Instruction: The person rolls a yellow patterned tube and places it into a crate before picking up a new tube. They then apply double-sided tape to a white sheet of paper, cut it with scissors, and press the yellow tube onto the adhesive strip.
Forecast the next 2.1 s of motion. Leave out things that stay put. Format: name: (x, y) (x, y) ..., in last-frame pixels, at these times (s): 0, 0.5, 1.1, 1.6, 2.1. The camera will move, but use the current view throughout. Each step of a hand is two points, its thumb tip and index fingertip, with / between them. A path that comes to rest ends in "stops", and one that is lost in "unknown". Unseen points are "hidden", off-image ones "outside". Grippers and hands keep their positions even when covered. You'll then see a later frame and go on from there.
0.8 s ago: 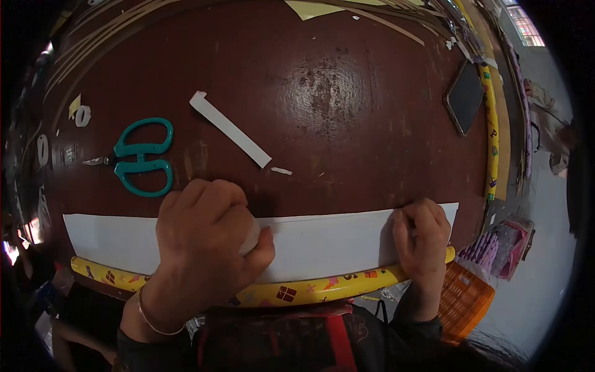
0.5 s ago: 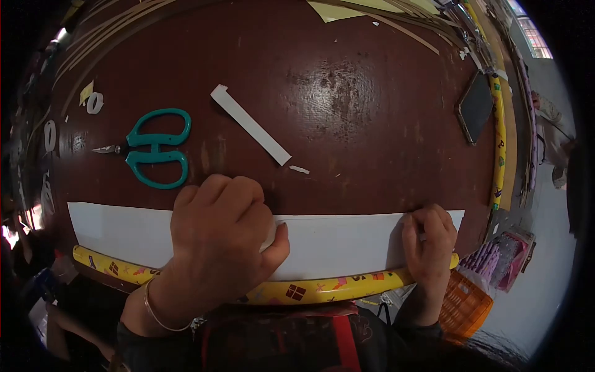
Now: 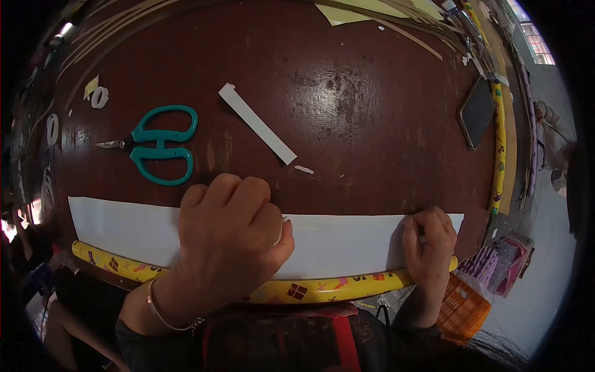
white double-sided tape roll: (279, 233) hidden hidden (277, 229) (276, 222)
left hand: (266, 230)/(258, 230) (266, 230)/(260, 230) (274, 226)/(265, 229) (277, 224)/(266, 228) (279, 221)/(264, 217)
right hand: (407, 225)/(414, 226) (407, 225)/(414, 226) (407, 224)/(413, 223) (396, 251)/(405, 240) (352, 272)/(371, 243)

